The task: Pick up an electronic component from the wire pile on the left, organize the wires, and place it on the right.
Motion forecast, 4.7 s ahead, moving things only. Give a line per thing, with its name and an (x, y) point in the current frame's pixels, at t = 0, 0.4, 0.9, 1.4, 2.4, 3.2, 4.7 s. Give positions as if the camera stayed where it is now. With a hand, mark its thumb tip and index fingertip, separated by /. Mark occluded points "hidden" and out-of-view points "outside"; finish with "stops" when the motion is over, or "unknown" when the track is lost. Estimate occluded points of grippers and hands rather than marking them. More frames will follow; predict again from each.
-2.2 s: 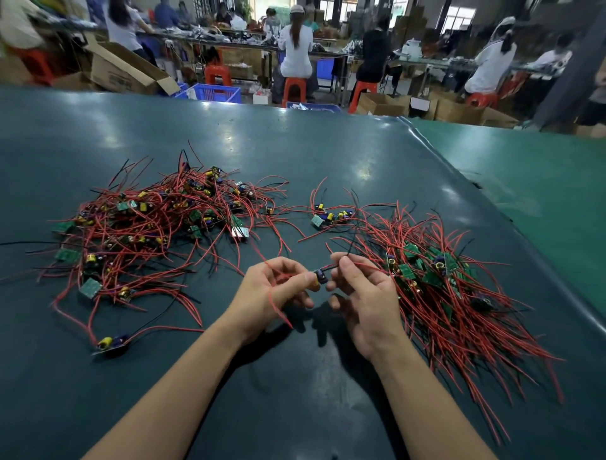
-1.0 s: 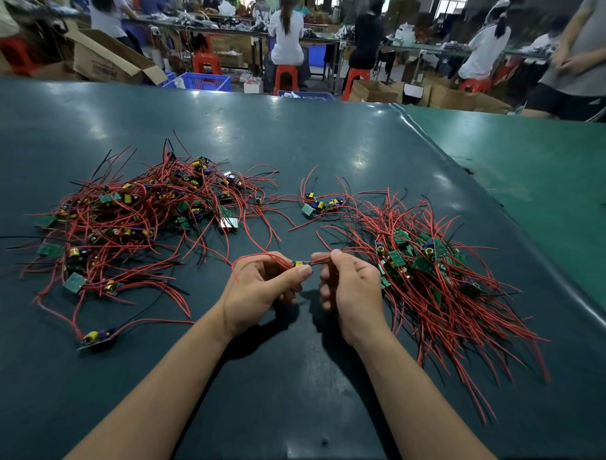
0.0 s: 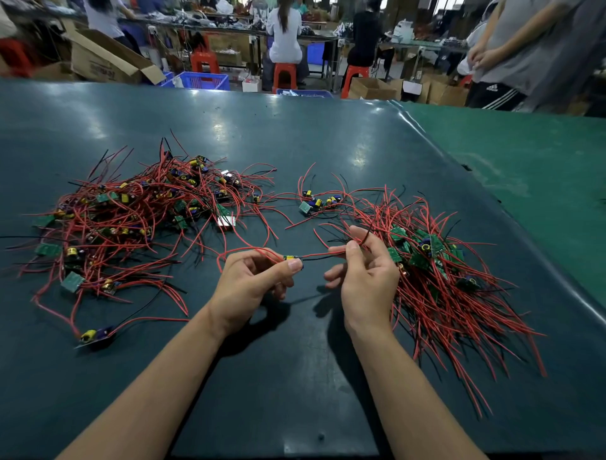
small circuit board with red and black wires: (291, 259) (291, 261) (292, 261) (275, 246) (311, 263) (304, 280) (292, 257)
left hand: (300, 263)/(294, 272) (300, 265)/(294, 276) (300, 264)/(293, 275) (282, 245)/(277, 260) (310, 268)/(302, 264) (309, 270)/(296, 290) (293, 254)/(295, 267)
right hand: (352, 242)/(348, 229) (361, 240)/(354, 232) (382, 235)/(372, 229) (369, 236)/(365, 234) (308, 251)/(304, 253) (318, 249)/(309, 255) (336, 232)/(324, 240)

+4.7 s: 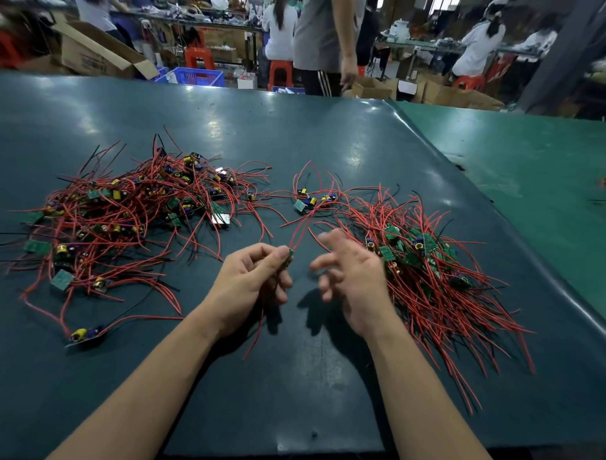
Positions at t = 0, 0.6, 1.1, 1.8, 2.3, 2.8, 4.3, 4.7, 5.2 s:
small circuit board with red and black wires: (287, 256) (292, 273) (305, 254) (402, 240) (380, 255) (380, 255) hidden hidden hidden
small circuit board with red and black wires: hidden hidden hidden hidden hidden hidden (249, 183) (325, 249) (303, 253)
bundle of red-wired circuit boards: (417, 267) (417, 267) (417, 267) (417, 267) (417, 267) (433, 263) (458, 264) stops
left hand: (288, 253)/(290, 265) (297, 269)/(289, 281) (281, 272)/(291, 251) (237, 238)/(241, 227) (244, 242)/(247, 233) (244, 247)/(249, 239) (243, 189)/(248, 168) (322, 266)/(322, 263) (315, 255)/(312, 272)
right hand: (331, 231)/(319, 239) (386, 222)/(366, 225) (299, 262)/(299, 253) (392, 242)/(396, 243) (330, 243)/(324, 246) (359, 239)/(356, 240) (334, 251)/(329, 246) (338, 240)/(332, 242) (319, 249)/(321, 249)

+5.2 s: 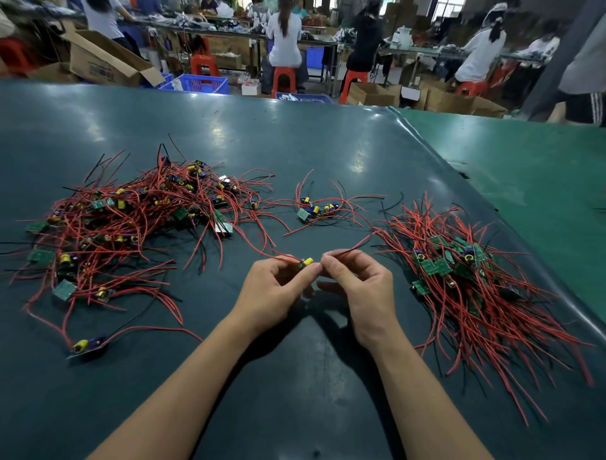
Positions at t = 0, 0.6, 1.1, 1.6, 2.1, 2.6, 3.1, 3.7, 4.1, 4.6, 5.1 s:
small circuit board with red and black wires: (307, 264) (290, 252) (294, 257) (309, 264) (310, 264) (294, 256) (301, 259) (262, 248) (304, 263) (304, 272) (300, 283)
left hand: (319, 265)/(316, 283) (298, 250)/(303, 269) (303, 254)/(305, 272) (322, 270)/(319, 278) (321, 269)/(315, 279) (307, 257)/(304, 273) (314, 264)/(309, 275) (275, 241)/(261, 254) (311, 271)/(303, 258) (311, 278)/(301, 268) (310, 291)/(298, 281)
right hand: (323, 259)/(324, 260) (351, 247)/(346, 250) (392, 247)/(378, 254) (329, 254)/(316, 263) (369, 252)/(352, 253) (385, 248)/(381, 262) (328, 251)/(314, 256) (340, 250)/(334, 252) (316, 255)/(311, 264) (371, 241)/(364, 253) (379, 249)/(372, 237)

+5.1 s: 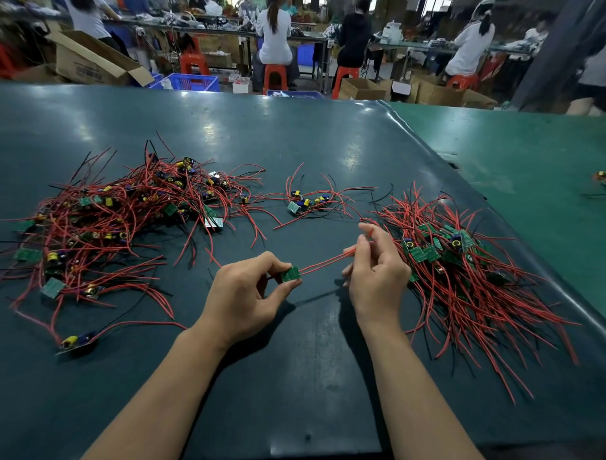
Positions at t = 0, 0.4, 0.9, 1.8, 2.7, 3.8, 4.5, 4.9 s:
small circuit board with red and black wires: (290, 274) (292, 267) (292, 272) (421, 246) hidden hidden hidden hidden
small circuit board with red and black wires: hidden hidden hidden hidden hidden (316, 240) (327, 232) (297, 247)
small circuit board with red and black wires: hidden hidden hidden hidden hidden (257, 237) (182, 245) (201, 237)
left hand: (299, 280)/(287, 271) (299, 271)/(287, 265) (296, 277)/(283, 271) (218, 242)/(203, 226) (180, 224)/(178, 232) (264, 239)/(260, 227) (221, 248)/(186, 236) (297, 251)/(301, 261)
right hand: (367, 238)/(360, 226) (316, 244)/(306, 256) (371, 229)/(355, 239) (391, 228)/(375, 237) (322, 247)/(313, 261) (336, 239)/(328, 243) (337, 239)/(341, 241) (314, 255)/(315, 252)

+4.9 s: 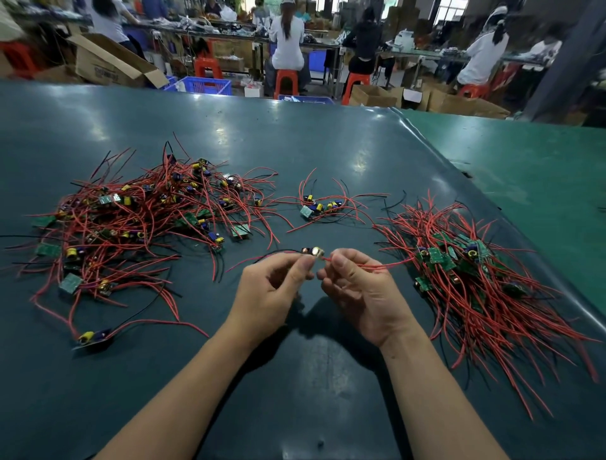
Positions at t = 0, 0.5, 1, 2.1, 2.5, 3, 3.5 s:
small circuit board with red and black wires: (313, 252) (313, 261) (307, 251) (311, 246) (317, 264) (308, 277) (295, 269)
left hand: (314, 256)/(317, 267) (311, 263)/(309, 252) (305, 254)/(302, 246) (309, 245)/(311, 224) (322, 263)/(318, 247) (317, 283)/(314, 262) (304, 272)/(298, 256)
right hand: (330, 261)/(332, 258) (322, 257)/(318, 262) (373, 242)/(360, 247) (316, 253)/(309, 244) (345, 240)/(333, 243) (391, 242)/(379, 255) (400, 240)/(379, 245)

